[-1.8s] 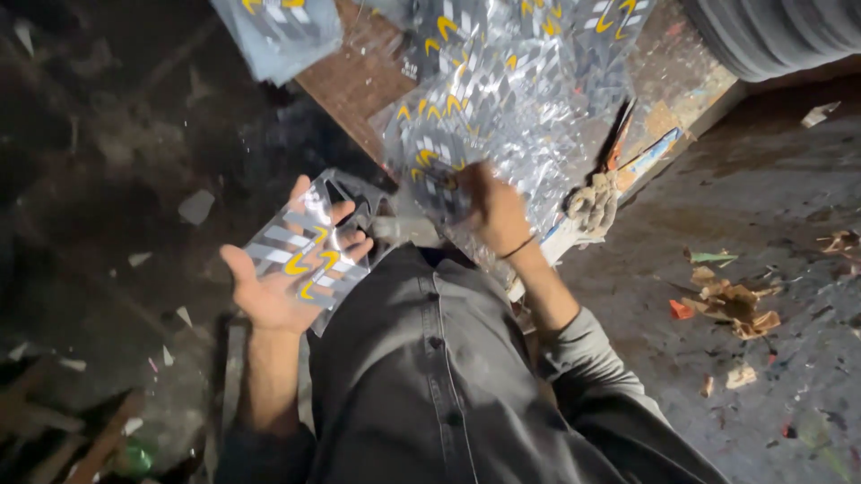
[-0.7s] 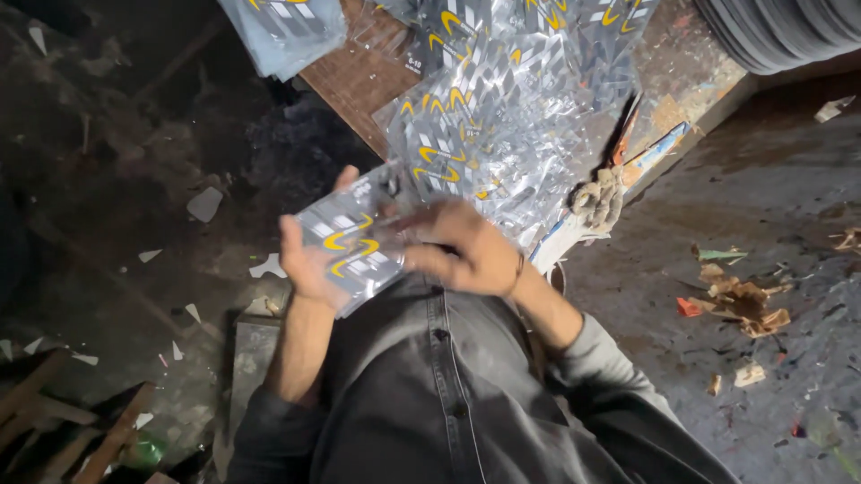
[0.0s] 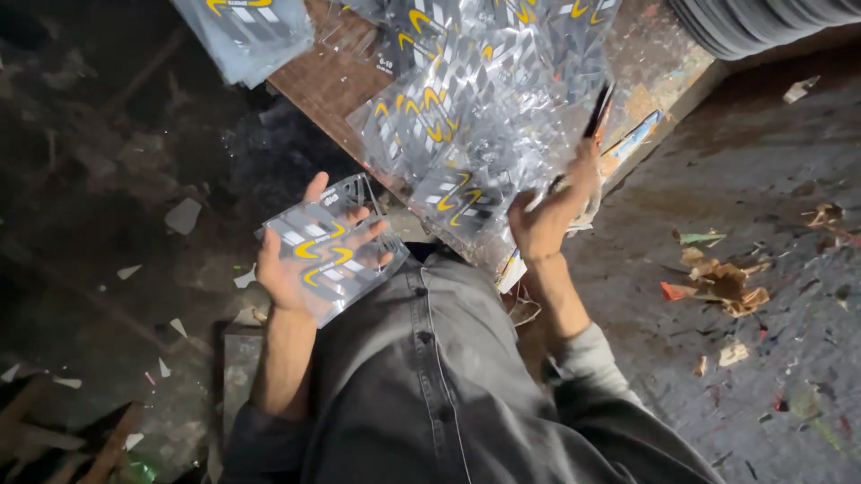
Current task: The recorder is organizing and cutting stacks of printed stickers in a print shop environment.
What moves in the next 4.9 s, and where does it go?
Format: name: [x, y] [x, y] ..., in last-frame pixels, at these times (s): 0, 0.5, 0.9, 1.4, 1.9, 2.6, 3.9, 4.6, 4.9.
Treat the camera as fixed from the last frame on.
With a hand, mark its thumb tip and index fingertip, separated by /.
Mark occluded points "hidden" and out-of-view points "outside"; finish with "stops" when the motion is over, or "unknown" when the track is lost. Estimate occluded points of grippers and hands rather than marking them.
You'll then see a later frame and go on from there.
stack of clear stickers with yellow and white print: [328, 250] [362, 237] [322, 262] [321, 250] [350, 250] [333, 256] [340, 256] [354, 251] [344, 242]
left hand: [263, 224]/[321, 173] [320, 235]/[353, 172] [287, 244]/[323, 187] [279, 246]/[317, 177] [306, 243]/[335, 179] [298, 252]/[334, 185] [312, 240]/[341, 188] [331, 243]/[381, 196] [334, 251]/[347, 181]
right hand: [531, 194]/[563, 153] [402, 285]/[392, 270] [430, 164]/[443, 120] [559, 204]/[602, 191] [475, 225]/[469, 217] [382, 217]/[396, 150] [490, 236]/[469, 193] [405, 316]/[387, 295] [444, 233]/[444, 235]

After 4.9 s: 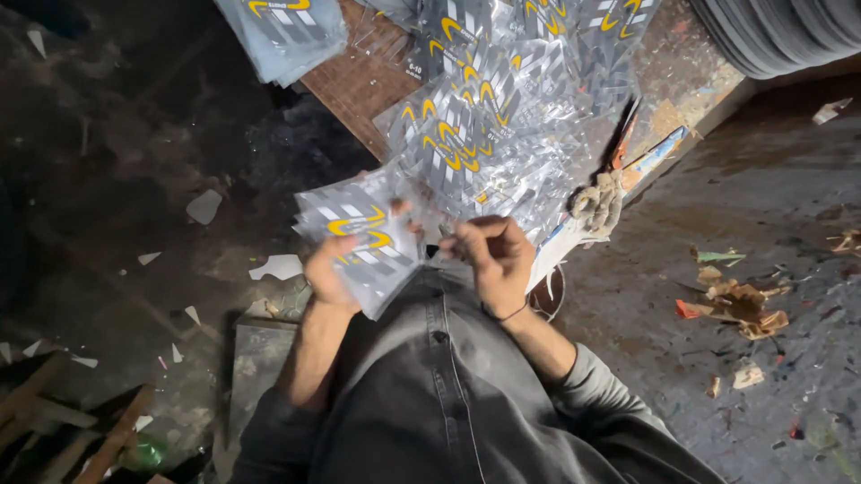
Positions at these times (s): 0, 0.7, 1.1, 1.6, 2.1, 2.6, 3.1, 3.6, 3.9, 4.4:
stack of clear stickers with yellow and white print: [363, 238] [347, 249] [378, 255] [348, 251] [361, 243] [367, 238] [379, 257] [296, 240] [343, 220] [321, 219]
large scissors with cloth-wrapped handles: [612, 168] [612, 168] [612, 168] [612, 168] [612, 168] [612, 168] [612, 168] [605, 164] [608, 167] [625, 189]
left hand: [354, 246]/[369, 178] [329, 245]/[344, 183] [351, 246]/[379, 192] [300, 239]/[346, 185] [345, 237]/[357, 183] [300, 224]/[367, 179] [369, 271]/[401, 206] [283, 267]/[320, 187] [364, 241]/[369, 223] [344, 233]/[332, 226]
right hand: [463, 234]/[462, 236] [530, 159]/[521, 149] [396, 308]/[376, 201] [477, 193]/[463, 165] [445, 157]/[469, 123] [413, 305]/[409, 289] [400, 331]/[382, 206] [566, 183]/[585, 174] [585, 194]/[617, 201] [614, 224]/[616, 201]

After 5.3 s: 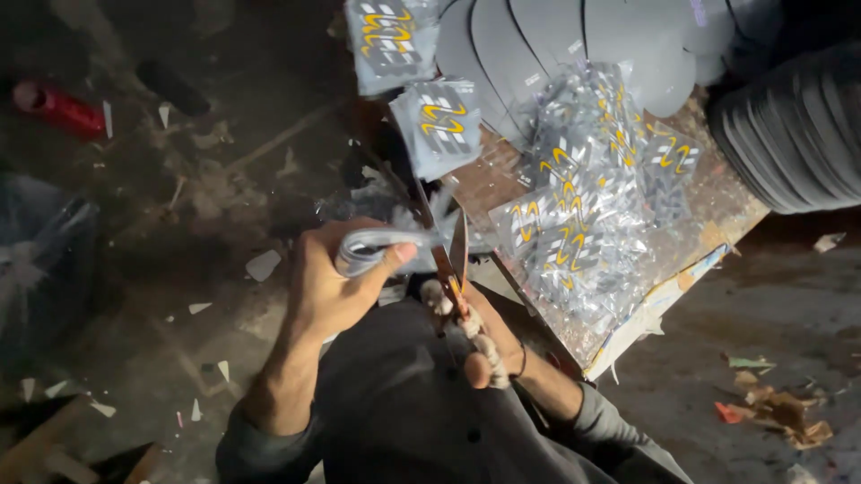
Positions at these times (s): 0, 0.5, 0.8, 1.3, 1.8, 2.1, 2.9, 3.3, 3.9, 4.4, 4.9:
stack of clear stickers with yellow and white print: [383, 246] [362, 284] [352, 295] [363, 298] [331, 241] [372, 239] [396, 274] [389, 273] [315, 243] [307, 222] [325, 251]
large scissors with cloth-wrapped handles: [453, 282] [441, 308] [434, 317] [444, 317] [465, 326] [449, 318] [450, 310] [466, 313] [503, 300] [438, 334] [427, 320]
left hand: [408, 246]/[401, 238] [388, 285]/[388, 276] [381, 299]/[375, 279] [388, 309]/[392, 294] [353, 243]/[318, 210] [392, 249]/[367, 223] [424, 304]/[416, 249] [414, 306]/[403, 248] [353, 261]/[332, 253] [346, 218]/[333, 216] [389, 312]/[366, 257]
right hand: [467, 352]/[437, 307] [435, 347]/[450, 330] [435, 348]/[451, 334] [436, 359]/[449, 330] [504, 383]/[471, 343] [471, 387]/[423, 290] [420, 365]/[445, 272] [461, 322]/[476, 299] [467, 335]/[503, 327] [478, 405]/[432, 360] [425, 407]/[407, 282]

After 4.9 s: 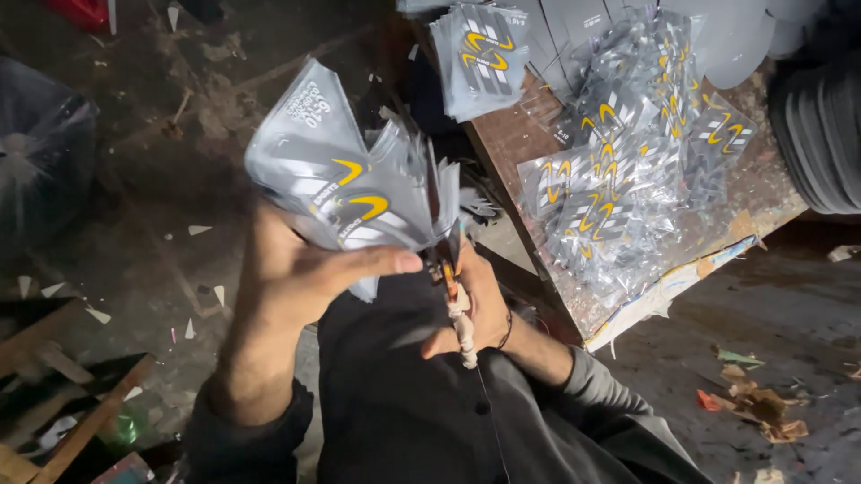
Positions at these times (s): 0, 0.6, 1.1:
stack of clear stickers with yellow and white print: [347, 181] [371, 185] [366, 160]
large scissors with cloth-wrapped handles: [449, 276] [461, 288] [495, 268]
left hand: [410, 261]/[393, 195] [421, 272]/[370, 136] [399, 210]/[365, 130]
right hand: [429, 366]/[424, 232] [441, 309]/[463, 283] [463, 308]/[487, 274]

